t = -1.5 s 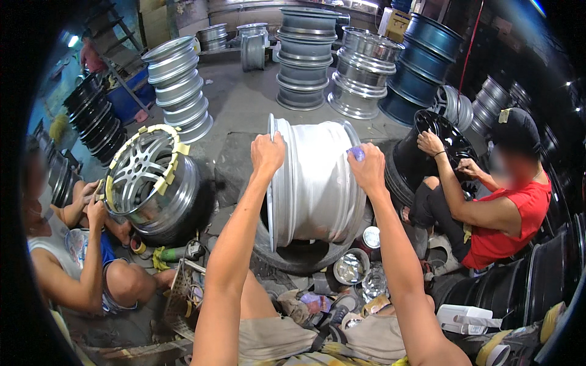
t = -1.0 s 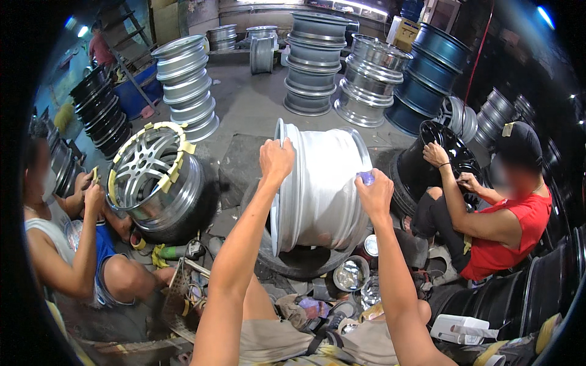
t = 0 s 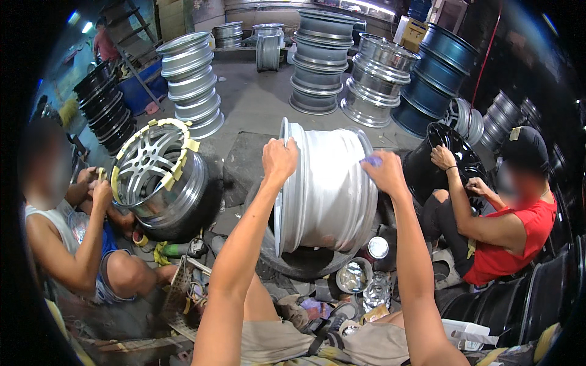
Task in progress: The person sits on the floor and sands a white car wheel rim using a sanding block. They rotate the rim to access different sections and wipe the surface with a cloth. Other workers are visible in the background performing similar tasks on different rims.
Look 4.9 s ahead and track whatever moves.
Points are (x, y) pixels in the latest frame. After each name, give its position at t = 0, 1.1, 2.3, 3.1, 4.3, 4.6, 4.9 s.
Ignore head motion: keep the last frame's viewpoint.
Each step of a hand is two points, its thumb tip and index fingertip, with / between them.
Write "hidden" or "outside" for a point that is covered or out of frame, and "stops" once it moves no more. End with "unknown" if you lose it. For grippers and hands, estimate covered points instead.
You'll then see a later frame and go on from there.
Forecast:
small purple sandpaper piece: (371, 161) (362, 170) (355, 153) (355, 142) (349, 202) (349, 187) (356, 158)
right hand: (364, 162)/(369, 158) (359, 165)/(362, 163) (357, 166)/(357, 157) (352, 154)/(355, 147) (352, 210)/(352, 192) (351, 199)/(352, 183) (354, 169)/(356, 156)

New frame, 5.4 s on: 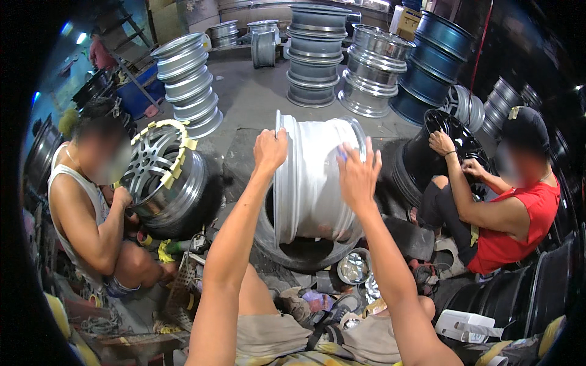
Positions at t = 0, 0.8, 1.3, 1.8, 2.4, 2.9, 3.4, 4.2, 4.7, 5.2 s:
small purple sandpaper piece: (342, 152) (352, 199) (339, 201) (332, 186) (358, 204) (346, 193) (346, 187) (345, 168) (344, 169) (346, 183)
right hand: (340, 164)/(344, 151) (349, 203)/(351, 187) (342, 206)/(341, 189) (334, 199)/(336, 182) (354, 218)/(357, 202) (342, 201)/(346, 190) (344, 192)/(344, 182) (343, 177)/(344, 171) (341, 176)/(342, 171) (341, 187)/(341, 179)

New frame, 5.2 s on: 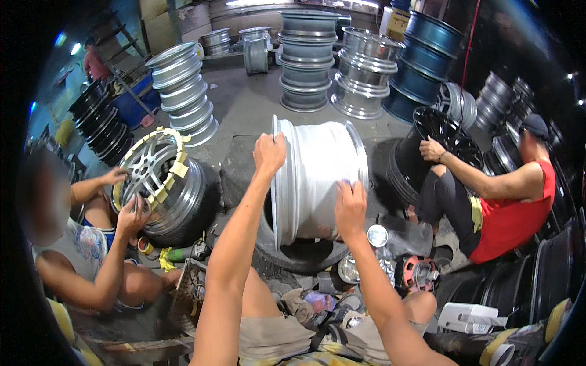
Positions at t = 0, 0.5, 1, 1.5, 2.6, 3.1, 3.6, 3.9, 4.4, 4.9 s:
small purple sandpaper piece: (343, 184) (341, 163) (350, 189) (337, 169) (341, 183) (318, 170) (319, 154) (318, 154) (317, 175) (316, 172)
left hand: (279, 133)/(273, 144) (279, 133)/(274, 145) (279, 135)/(273, 144) (278, 134)/(273, 144) (278, 132)/(271, 129) (279, 135)/(274, 144) stops
right hand: (339, 188)/(339, 180) (340, 177)/(340, 171) (349, 193)/(345, 185) (336, 176)/(338, 174) (334, 191)/(335, 181) (315, 179)/(318, 167) (316, 170)/(319, 158) (316, 174)/(319, 160) (314, 183)/(317, 170) (312, 183)/(315, 171)

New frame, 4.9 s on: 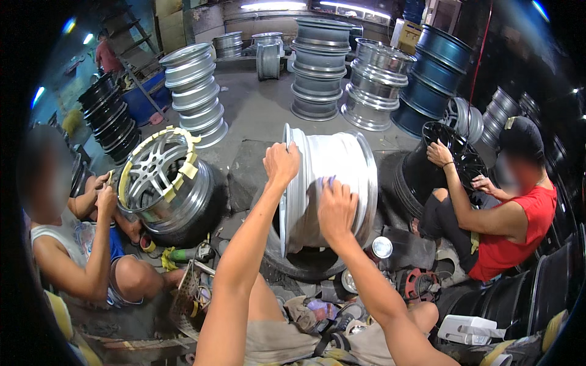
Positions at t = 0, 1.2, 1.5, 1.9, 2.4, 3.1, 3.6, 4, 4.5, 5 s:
small purple sandpaper piece: (328, 182) (333, 174) (343, 163) (344, 168) (343, 263) (339, 283) (334, 290) (323, 296) (318, 300) (315, 303)
left hand: (293, 144)/(287, 152) (290, 143)/(284, 152) (292, 142)/(286, 151) (292, 141)/(285, 149) (294, 140)/(285, 135) (326, 197)/(326, 171) (325, 259)/(322, 245) (287, 260)/(275, 266) (283, 241)/(280, 247) (282, 170)/(276, 196)
right hand: (323, 192)/(327, 181) (327, 193)/(326, 177) (338, 179)/(340, 163) (342, 183)/(343, 168) (342, 274)/(344, 262) (341, 287)/(342, 290) (335, 294)/(337, 295) (322, 299)/(327, 301) stops

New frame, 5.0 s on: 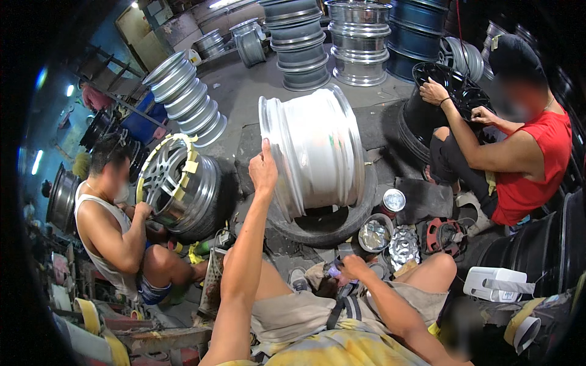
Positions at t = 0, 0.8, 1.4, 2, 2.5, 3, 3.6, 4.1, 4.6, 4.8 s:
small purple sandpaper piece: (336, 268) hidden hidden hidden hidden hidden hidden (351, 248) (342, 247) (348, 245)
left hand: (265, 140)/(268, 166) (459, 190)/(444, 192) (447, 182)/(430, 182) (334, 222)/(320, 221) (314, 229)/(304, 224) (324, 241)/(312, 235) (330, 255)/(315, 248) (339, 266)/(331, 259) (341, 253)/(335, 251) (342, 248)/(341, 246)
right hand: (339, 266)/(344, 265) (299, 292)/(292, 278) (311, 250)/(317, 247) (350, 271)/(354, 270) (353, 271)/(358, 268) (355, 271)/(363, 267) (344, 264)/(350, 259) (348, 254)/(353, 251) (348, 246)/(349, 249) (349, 247)/(351, 252)

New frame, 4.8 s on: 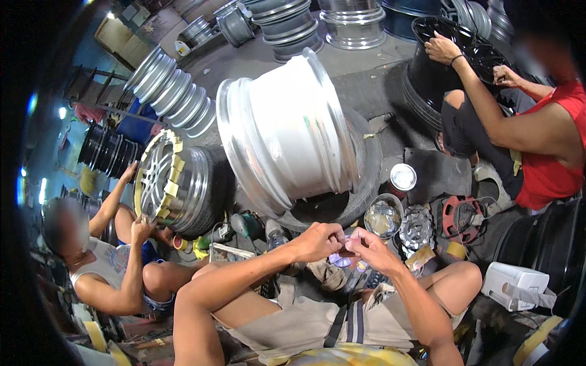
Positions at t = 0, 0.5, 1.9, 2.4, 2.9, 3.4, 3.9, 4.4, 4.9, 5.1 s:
white car wheel rim: (287, 133) (287, 133) (316, 124) (320, 125) (320, 125) (324, 125) (305, 126) (288, 131) stops
small purple sandpaper piece: (346, 240) (343, 236) (259, 115) (263, 120) (263, 124) (259, 113) (334, 220) hidden hidden hidden
purple sandpaper sheet: (341, 260) (341, 260) (341, 260) (341, 260) (341, 260) (341, 260) (341, 260) (345, 247) stops
left hand: (340, 244)/(339, 241) (336, 237)/(336, 234) (234, 93)/(242, 106) (234, 91)/(243, 105) (236, 94)/(244, 107) (236, 93)/(244, 106) (232, 100)/(224, 99) (342, 256)/(333, 252) (325, 246)/(321, 241) (324, 252)/(321, 245)
right hand: (347, 244)/(350, 247) (345, 241)/(344, 236) (256, 114)/(263, 121) (258, 114)/(265, 122) (260, 118)/(266, 126) (258, 113)/(265, 123) (333, 217)/(338, 224) (364, 240)/(369, 238) (360, 248)/(364, 245) (356, 251)/(361, 247)

